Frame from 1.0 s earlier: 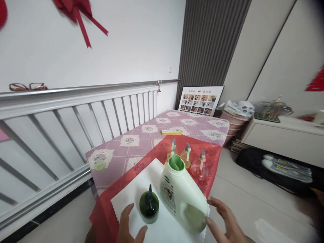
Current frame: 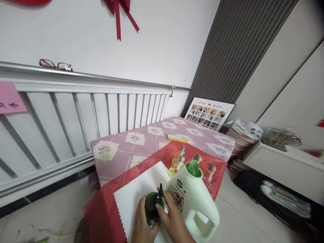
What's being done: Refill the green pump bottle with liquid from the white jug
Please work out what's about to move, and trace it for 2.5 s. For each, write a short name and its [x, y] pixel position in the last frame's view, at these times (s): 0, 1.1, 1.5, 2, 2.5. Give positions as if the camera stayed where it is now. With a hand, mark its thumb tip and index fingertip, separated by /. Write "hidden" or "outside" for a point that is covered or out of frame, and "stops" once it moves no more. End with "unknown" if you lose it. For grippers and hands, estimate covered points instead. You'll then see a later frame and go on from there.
right hand: [158, 203]/[156, 190] [158, 206]/[154, 195] [156, 205]/[154, 193] [156, 203]/[153, 196] [157, 206]/[157, 187]

